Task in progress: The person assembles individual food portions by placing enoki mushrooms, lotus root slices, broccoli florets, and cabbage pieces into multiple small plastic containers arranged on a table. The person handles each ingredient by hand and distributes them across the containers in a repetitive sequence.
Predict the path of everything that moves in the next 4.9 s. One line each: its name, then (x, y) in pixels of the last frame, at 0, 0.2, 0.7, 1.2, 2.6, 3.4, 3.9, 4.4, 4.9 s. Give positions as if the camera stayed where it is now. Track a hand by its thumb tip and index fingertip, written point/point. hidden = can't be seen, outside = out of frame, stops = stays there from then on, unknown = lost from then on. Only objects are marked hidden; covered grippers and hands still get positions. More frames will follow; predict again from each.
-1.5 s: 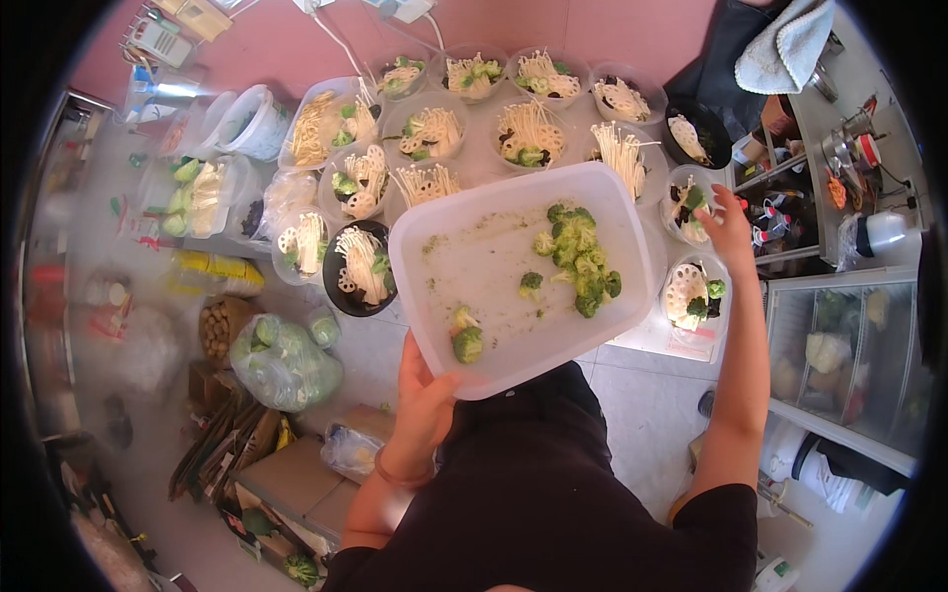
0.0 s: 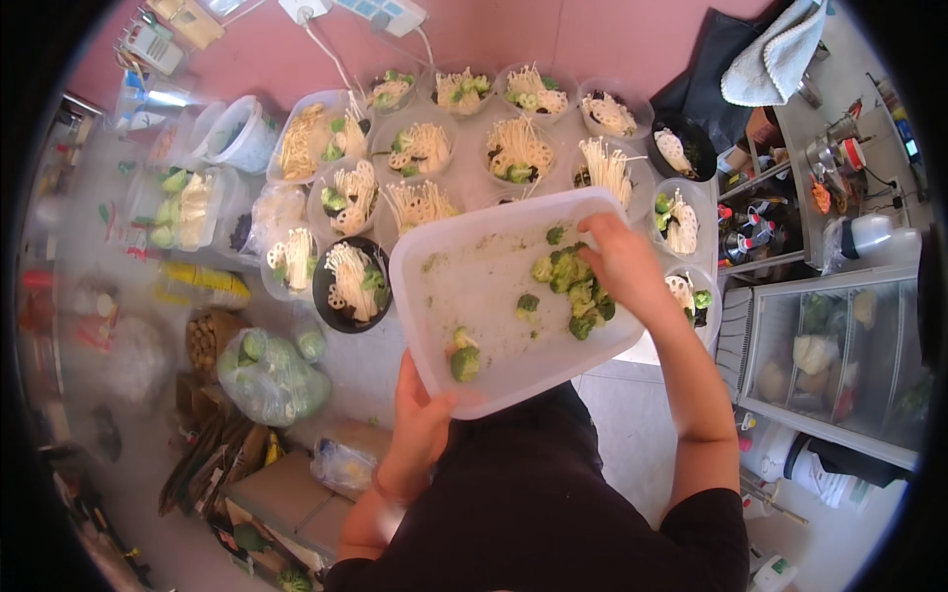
white rectangular plastic tub: (518, 300) (512, 309) (471, 293) (470, 294) (518, 241) (514, 238) (513, 237) (528, 235) (523, 232)
broccoli florets: (581, 249) (569, 272) (629, 176) (633, 203) stops
handful of broccoli florets: hidden hidden hidden hidden (588, 236) (592, 226) (597, 223) (580, 232) (702, 155)
left hand: (456, 394)/(428, 332) (449, 403)/(423, 347) (423, 397)/(393, 348) (419, 397)/(391, 344) (489, 353)/(446, 311) (480, 352)/(446, 305) (479, 349)/(445, 301) (488, 342)/(453, 292) (483, 339)/(448, 293)
right hand: (587, 252)/(589, 241) (574, 277)/(578, 262) (626, 176)/(631, 158) (529, 276)/(523, 264) (580, 206)/(560, 194) (608, 229)/(598, 213) (613, 221)/(590, 208) (580, 243)/(576, 229) (704, 134)/(697, 137)

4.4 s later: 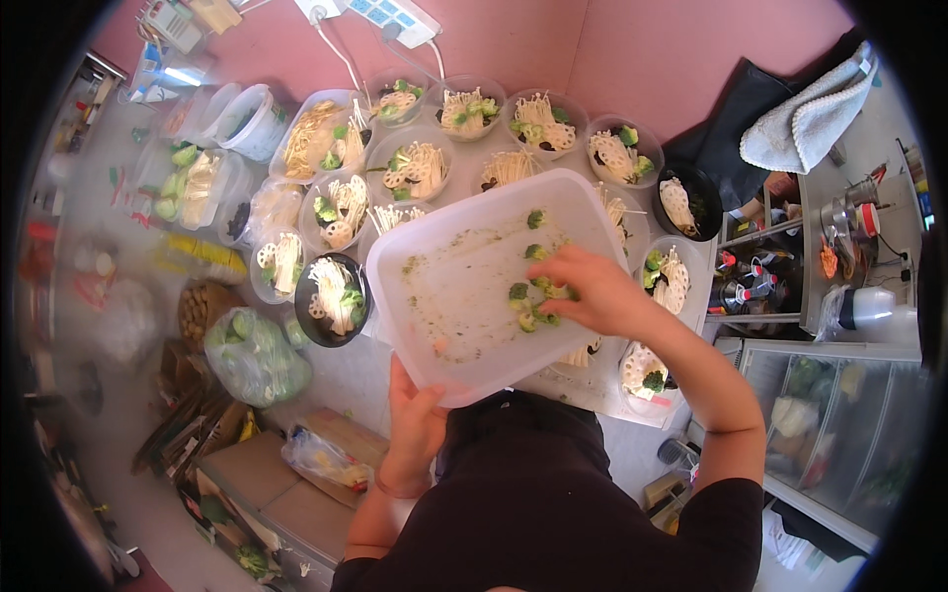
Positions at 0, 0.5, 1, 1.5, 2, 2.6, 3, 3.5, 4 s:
white rectangular plastic tub: (498, 286) (494, 280) (471, 279) (357, 327) (323, 330) (292, 343) (291, 332) (366, 319) (320, 312)
handful of broccoli florets: (552, 287) (704, 212) (699, 220) stops
broccoli floret: hidden hidden hidden hidden hidden hidden (343, 327) (405, 315) (540, 295)
left hand: (440, 387)/(417, 331) (437, 383)/(412, 331) (418, 390)/(392, 340) (324, 453)/(306, 408) (308, 456)/(304, 422) (298, 469)/(291, 439) (297, 465)/(280, 431) (346, 450)/(317, 404) (305, 439)/(294, 403)
right hand: (548, 302)/(546, 287) (708, 192)/(701, 193) (559, 269)/(549, 246) (420, 324)/(417, 313) (369, 363)/(350, 341) (332, 373)/(327, 357) (444, 399)/(457, 398) (425, 330)/(416, 311) (553, 310)/(556, 283)

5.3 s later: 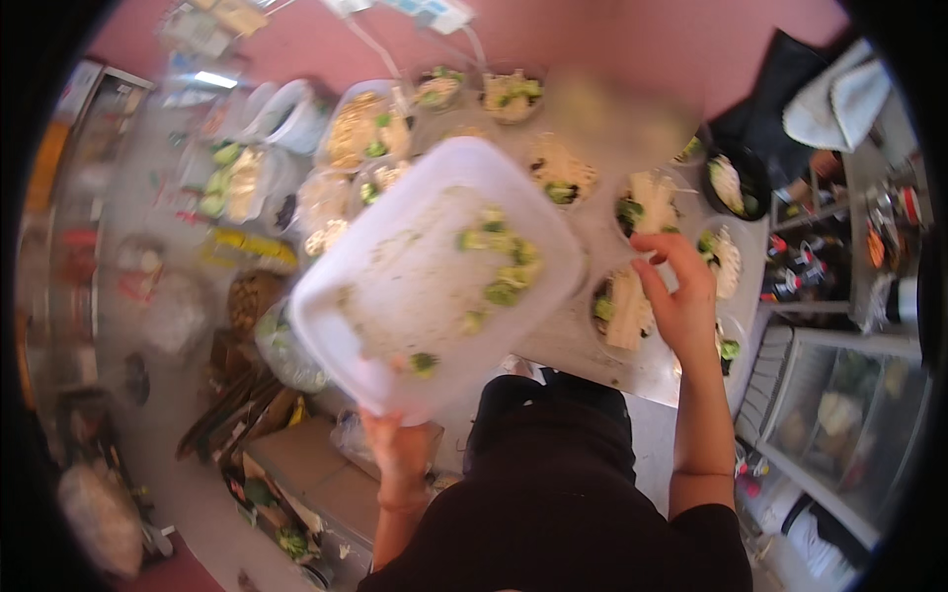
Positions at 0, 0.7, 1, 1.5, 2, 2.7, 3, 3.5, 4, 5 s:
white rectangular plastic tub: (437, 278) (470, 289) (455, 280) (477, 277) (451, 276) (437, 298) (369, 369) (351, 396) (359, 389) (364, 391)
broccoli floret: hidden (534, 301) (646, 277) hidden hidden hidden hidden hidden hidden hidden
broccoli floret: hidden hidden hidden hidden hidden hidden hidden (404, 363) (405, 358) (438, 302)
left hand: (396, 412)/(370, 367) (432, 409)/(402, 360) (420, 402)/(388, 355) (426, 400)/(397, 347) (395, 403)/(378, 351) (387, 424)/(360, 376) (354, 479)/(331, 440) (359, 497)/(344, 469) (368, 493)/(343, 458) (367, 495)/(347, 463)
right hand: (634, 266)/(634, 243) (538, 311)/(540, 297) (643, 274)/(647, 267) (552, 296)/(552, 273) (581, 307)/(578, 286) (518, 334)/(514, 322) (410, 387)/(413, 382) (547, 167)/(544, 151) (423, 351)/(412, 345) (447, 303)/(440, 289)

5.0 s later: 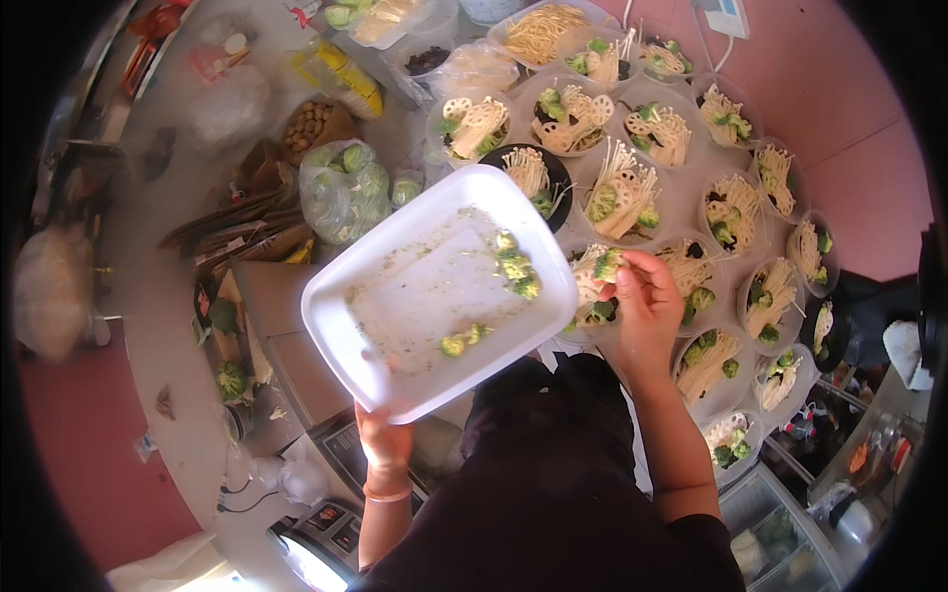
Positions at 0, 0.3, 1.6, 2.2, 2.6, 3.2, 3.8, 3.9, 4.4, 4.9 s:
white rectangular plastic tub: (440, 292) (449, 288) (463, 283) (458, 273) (461, 263) (486, 253) (424, 260) (423, 260) (490, 278) (523, 281)
pale broccoli florets: hidden (476, 325) (471, 317) (669, 185) (669, 172) hidden hidden hidden hidden hidden
small broccoli floret: hidden hidden hidden (499, 308) (502, 300) (525, 298) (468, 294) (467, 296) (562, 291) (679, 285)
broccoli floret: hidden hidden hidden hidden hidden hidden (511, 251) (511, 253) (584, 289) (610, 304)
left hand: (386, 409)/(369, 354) (397, 404)/(381, 348) (404, 402)/(384, 343) (399, 396)/(378, 339) (405, 387)/(383, 329) (412, 372)/(394, 312) (371, 388)/(349, 332) (370, 388)/(350, 332) (415, 401)/(391, 334) (435, 395)/(413, 328)
right hand: (617, 273)/(617, 254) (540, 289)/(530, 265) (479, 336)/(473, 329) (676, 168)/(655, 162) (679, 147)/(674, 141) (586, 276)/(583, 257) (634, 318)/(635, 306) (657, 291)/(658, 279) (532, 331)/(535, 321) (683, 296)/(680, 270)

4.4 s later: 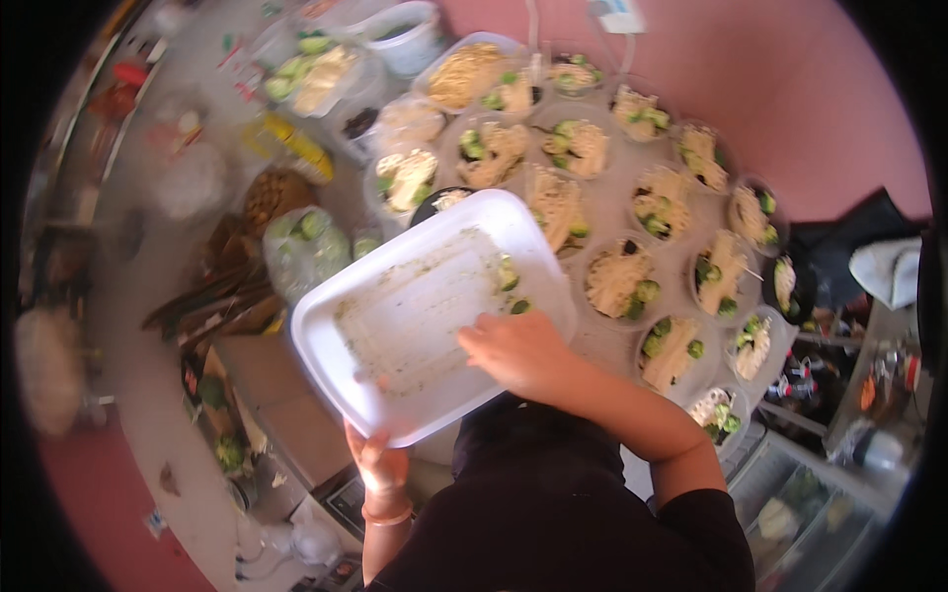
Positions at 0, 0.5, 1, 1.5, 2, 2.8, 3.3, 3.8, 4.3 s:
white rectangular plastic tub: (432, 315) (458, 311) (468, 303) (484, 300) (492, 293) (432, 331) (365, 377) (320, 382) (316, 351)
small broccoli floret: (497, 314) (601, 282) hidden hidden hidden hidden hidden hidden hidden
broccoli floret: (520, 308) (549, 316) (604, 321) (663, 325) (719, 329) (779, 224) hidden hidden hidden
left hand: (384, 434)/(357, 380) (400, 426)/(374, 371) (415, 425)/(389, 360) (426, 414)/(402, 348) (427, 408)/(409, 346) (396, 462)/(372, 410) (337, 473)/(323, 433) (298, 463)/(290, 434) (289, 431)/(281, 403)
right hand: (478, 355)/(479, 345) (608, 291)/(598, 269) (551, 328)/(551, 319) (569, 328)/(574, 329) (718, 338)/(730, 331) (767, 239)/(776, 220) (407, 391)/(399, 373) (359, 376)/(353, 368) (384, 265)/(377, 249)

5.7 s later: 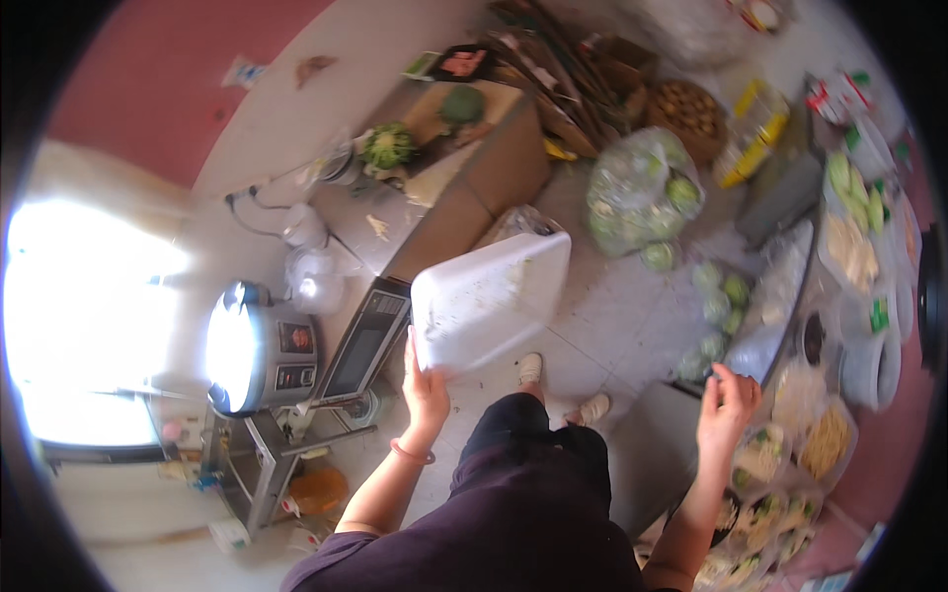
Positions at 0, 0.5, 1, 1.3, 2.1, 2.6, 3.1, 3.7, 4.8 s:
white rectangular plastic tub: (489, 300) (406, 254) (356, 263) (327, 312) (350, 242) (350, 242) (350, 242) hidden hidden
left hand: (436, 372)/(428, 338) (359, 297)/(357, 281) (330, 311)/(314, 298) (339, 371)/(320, 369) (434, 248)/(424, 240) (478, 200)/(449, 192) (432, 155)/(420, 146) (670, 84)/(678, 77) (867, 213)/(864, 216)
right hand: (709, 386)/(718, 366) (559, 291)/(560, 255) (453, 243)/(452, 230) (381, 231)/(388, 221) (415, 217)/(421, 228) (441, 187)/(444, 199) (463, 181)/(458, 197) (683, 227)/(691, 220) (894, 170)/(899, 170)

